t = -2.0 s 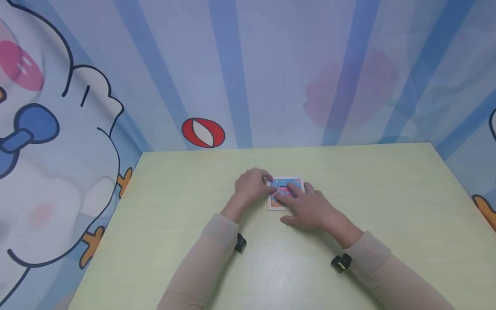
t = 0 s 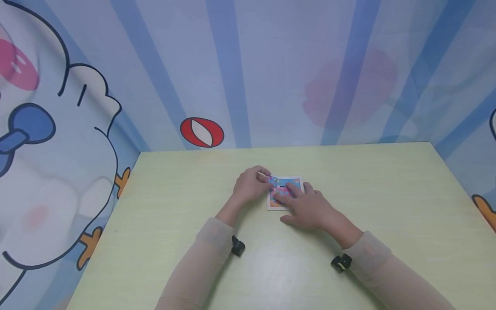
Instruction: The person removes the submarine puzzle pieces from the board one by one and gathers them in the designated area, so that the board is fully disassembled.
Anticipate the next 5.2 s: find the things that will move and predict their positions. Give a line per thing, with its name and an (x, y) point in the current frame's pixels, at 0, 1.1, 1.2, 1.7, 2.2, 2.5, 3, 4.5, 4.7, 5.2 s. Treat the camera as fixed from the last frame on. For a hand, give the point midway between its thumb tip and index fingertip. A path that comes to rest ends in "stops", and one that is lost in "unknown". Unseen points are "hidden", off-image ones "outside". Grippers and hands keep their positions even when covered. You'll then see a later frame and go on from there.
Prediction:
blue and purple corner puzzle piece: (273, 182) (226, 187) (224, 186) (221, 186) stops
left hand: (269, 178) (224, 180) (222, 181) (219, 182) (219, 178) (228, 174) (259, 175) (276, 182) stops

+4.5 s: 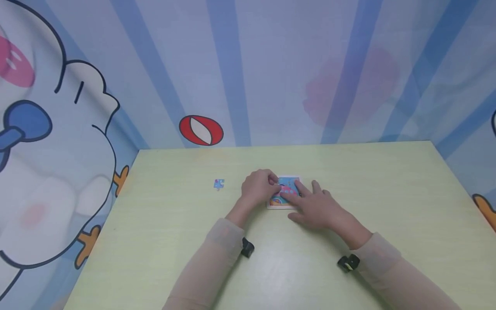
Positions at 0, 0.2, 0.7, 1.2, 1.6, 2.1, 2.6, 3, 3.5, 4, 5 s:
blue edge puzzle piece: (284, 181) (284, 181) (285, 180) (277, 177) (256, 177) (239, 180) (235, 181) stops
left hand: (275, 181) (275, 180) (276, 179) (268, 176) (250, 176) (233, 178) (229, 179) (227, 178) (249, 177) (276, 179) (288, 184)

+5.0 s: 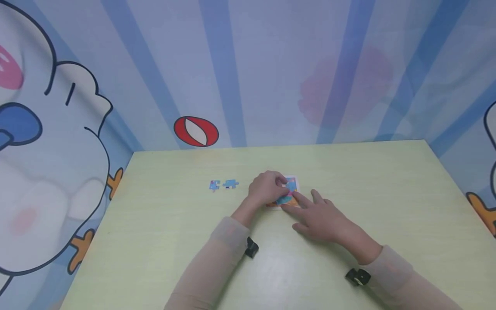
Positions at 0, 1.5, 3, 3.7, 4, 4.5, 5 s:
blue corner puzzle piece with pink spot: (291, 182) (291, 183) (250, 183) stops
left hand: (284, 184) (285, 181) (246, 182) (246, 181) (250, 179) (262, 183) (267, 189)
right hand: (284, 210) (284, 211) (285, 210) (285, 210) (284, 210) (278, 209) (273, 208)

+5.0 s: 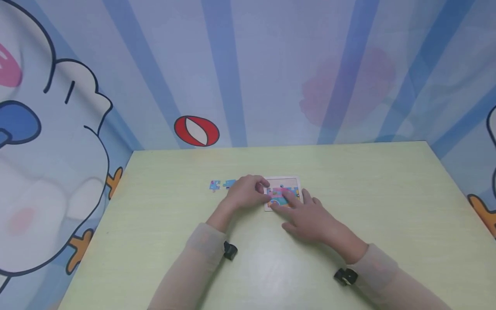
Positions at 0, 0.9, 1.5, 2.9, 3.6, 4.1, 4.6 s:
pink and purple edge puzzle piece: (272, 193) (273, 192) (269, 189) (213, 197) stops
left hand: (268, 189) (268, 188) (264, 183) (211, 191) (208, 190) (216, 186) (236, 182)

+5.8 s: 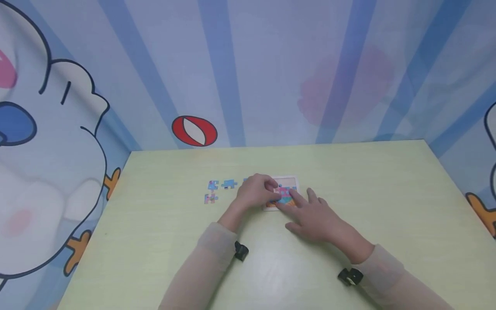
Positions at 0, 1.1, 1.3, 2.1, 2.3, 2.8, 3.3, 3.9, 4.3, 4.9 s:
pink submarine puzzle piece: (283, 191) (282, 190) (283, 190) (268, 191) (259, 191) (241, 194) (229, 197) (228, 196) (229, 196) hidden
left hand: (276, 189) (276, 187) (275, 186) (263, 183) (255, 182) (238, 185) (228, 188) (225, 187) (229, 187) (249, 184)

